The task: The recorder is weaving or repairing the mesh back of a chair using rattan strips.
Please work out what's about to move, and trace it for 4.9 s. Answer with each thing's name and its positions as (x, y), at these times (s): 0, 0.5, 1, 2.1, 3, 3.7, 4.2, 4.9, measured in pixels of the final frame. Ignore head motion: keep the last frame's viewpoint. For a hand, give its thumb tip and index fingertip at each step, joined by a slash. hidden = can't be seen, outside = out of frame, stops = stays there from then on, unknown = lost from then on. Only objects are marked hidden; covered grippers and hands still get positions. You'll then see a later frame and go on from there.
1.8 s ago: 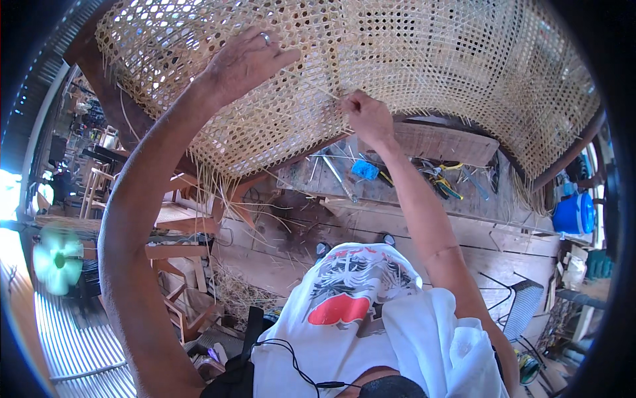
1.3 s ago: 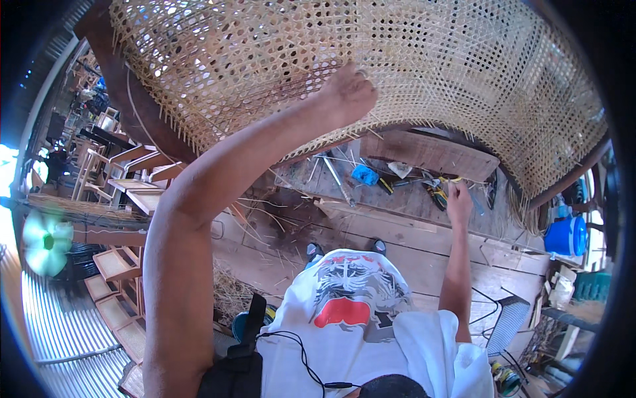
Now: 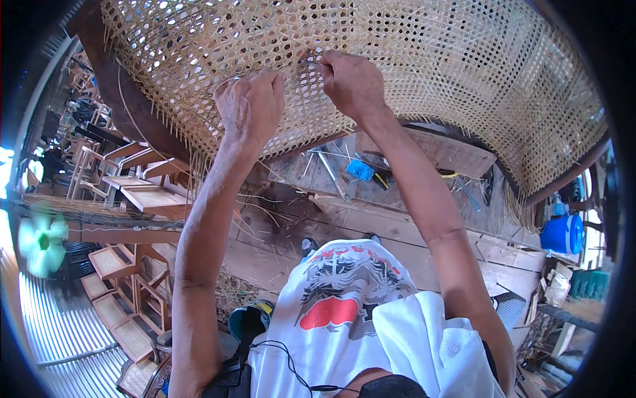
small metal weaving pick: (314, 65) (307, 60) (305, 62) (319, 56) (396, 124) (338, 82) (388, 119) hidden
thin rattan strip: (296, 68) (293, 65) (290, 69) (300, 71) (327, 77) (317, 75) (348, 118) (342, 116)
left hand: (278, 78)/(273, 83) (272, 75)/(268, 77) (274, 73)/(272, 72) (289, 80)/(278, 80) (288, 62)/(289, 58) (288, 65)/(293, 55) (341, 106)/(350, 97) (394, 214)/(401, 212)
right hand: (321, 68)/(325, 66) (315, 61)/(314, 56) (315, 62)/(311, 56) (318, 64)/(328, 62) (392, 120)/(397, 129) (332, 87)/(340, 93) (372, 124)/(374, 132) (407, 205)/(411, 199)

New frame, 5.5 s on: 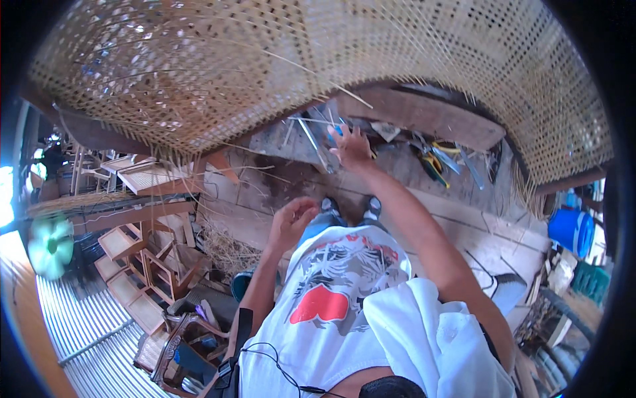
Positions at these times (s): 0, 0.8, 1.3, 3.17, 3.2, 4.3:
blue sponge: (338, 131) (244, 46) (444, 197) (308, 124) stops
thin rattan strip: (318, 78) (330, 56) (338, 41) (335, 89) (334, 89) (365, 97)
left hand: (312, 209)/(313, 202) (360, 114)/(371, 123) (290, 62)/(309, 55) (317, 68)/(317, 61) (316, 70)/(315, 64) (354, 84)/(349, 79)
right hand: (335, 146)/(336, 129) (247, 55)/(276, 28) (446, 197)/(457, 184) (457, 171)/(465, 165) (459, 170)/(468, 164) (418, 180)/(416, 150)

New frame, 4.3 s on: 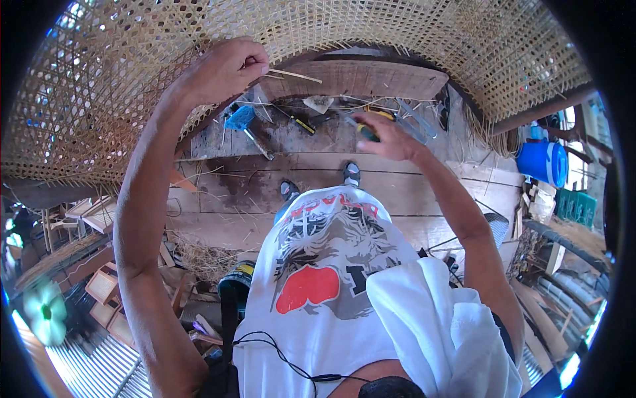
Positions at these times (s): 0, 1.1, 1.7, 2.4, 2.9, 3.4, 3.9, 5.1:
green and yellow pruning shears: (362, 127) (358, 143) (334, 146) (334, 146) (342, 146) (421, 114) (385, 186) (385, 186)
thin rattan strip: (292, 75) (288, 85) (258, 145) (198, 156) hidden hidden hidden (152, 57)
left hand: (263, 68)/(258, 64) (266, 77)/(263, 75) (236, 153)/(233, 149) (178, 145)/(175, 144) (193, 134)/(193, 128) (285, 103)/(282, 102) (158, 118)/(160, 114) (140, 70)/(139, 69)
right hand: (361, 145)/(353, 115) (353, 157)/(355, 129) (374, 128)/(379, 116) (356, 144)/(363, 129) (355, 162)/(353, 154) (418, 122)/(428, 117) (343, 79)/(337, 70) (173, 41)/(176, 38)

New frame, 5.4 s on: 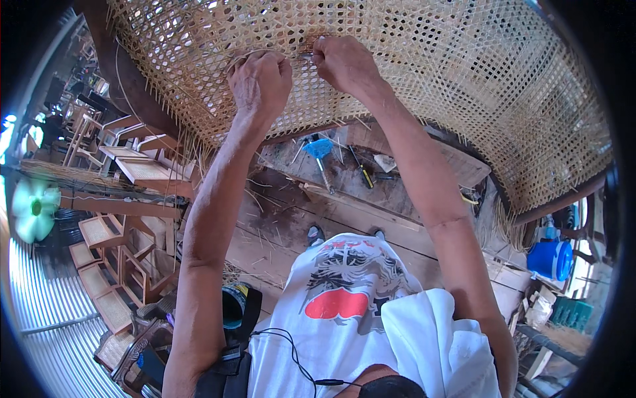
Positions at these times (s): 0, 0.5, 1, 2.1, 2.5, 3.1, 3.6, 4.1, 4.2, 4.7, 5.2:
small metal weaving pick: (308, 54) (310, 58) (308, 57) (365, 95) (363, 96) (361, 96) (349, 83) (335, 69) (331, 66) (319, 61) (321, 59)
thin rattan strip: (297, 58) (299, 59) (298, 60) (327, 73) (362, 70) (335, 80) (369, 126) (307, 73) (306, 73) (307, 68) (311, 63)
left hand: (283, 62)/(280, 61) (283, 61)/(280, 60) (286, 60)/(282, 59) (293, 51)/(297, 48) (293, 54)/(314, 45) (312, 68)/(331, 46) (339, 122)/(343, 120) (287, 79)/(284, 77) (287, 77)/(282, 76) (292, 73)/(286, 74) (293, 68)/(293, 67)
right hand: (322, 59)/(321, 57) (320, 62)/(321, 56) (319, 65)/(322, 55) (355, 90)/(363, 100) (386, 79)/(399, 81) (345, 94)/(350, 102) (429, 149)/(432, 155) (335, 73)/(338, 71) (334, 71)/(336, 69) (329, 70)/(329, 63) (321, 65)/(326, 61)

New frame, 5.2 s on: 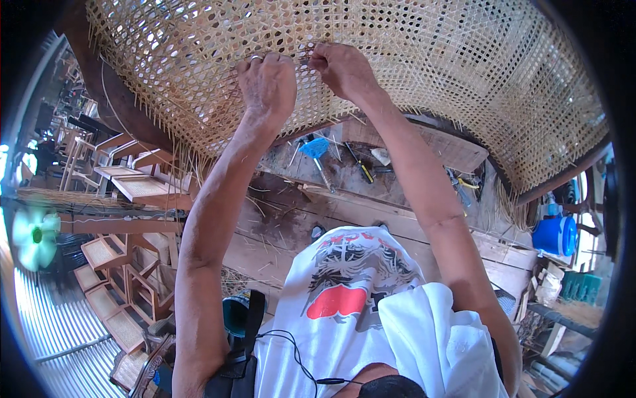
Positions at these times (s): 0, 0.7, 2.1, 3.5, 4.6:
small metal weaving pick: (309, 58) (345, 88) (329, 73) (318, 63) hidden
thin rattan strip: (300, 63) (318, 76) (309, 74) (303, 66) (348, 116)
left hand: (282, 70)/(282, 68) (291, 63)/(286, 61) (294, 82)/(289, 82) (286, 75)/(283, 76) (309, 72)/(307, 63)
right hand: (311, 64)/(315, 59) (336, 88)/(343, 92) (339, 77)/(338, 75) (331, 70)/(326, 64) (386, 135)/(391, 144)

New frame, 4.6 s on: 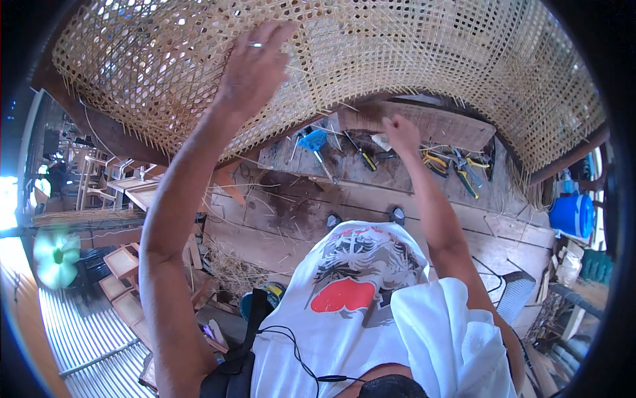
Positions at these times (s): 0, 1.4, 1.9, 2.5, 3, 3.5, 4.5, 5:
small metal weaving pick: hidden (309, 70) (301, 63) (300, 65) (317, 68) (321, 73) (329, 81) (314, 70)
thin rattan strip: (343, 104) (285, 75) (288, 72) (288, 71) (305, 81) (339, 92) (308, 85) (298, 75)
left hand: (285, 69)/(282, 60) (267, 87)/(267, 85) (274, 79)/(268, 83) (275, 74)/(270, 77) (302, 94)/(296, 84) (289, 63)/(291, 59) (290, 96)/(288, 94) (288, 83)/(282, 82)
right hand: (384, 120)/(391, 128) (317, 71)/(320, 69) (309, 66)/(310, 64) (310, 70)/(309, 67) (312, 71)/(319, 71) (365, 104)/(373, 111) (339, 84)/(339, 83) (319, 71)/(321, 68)

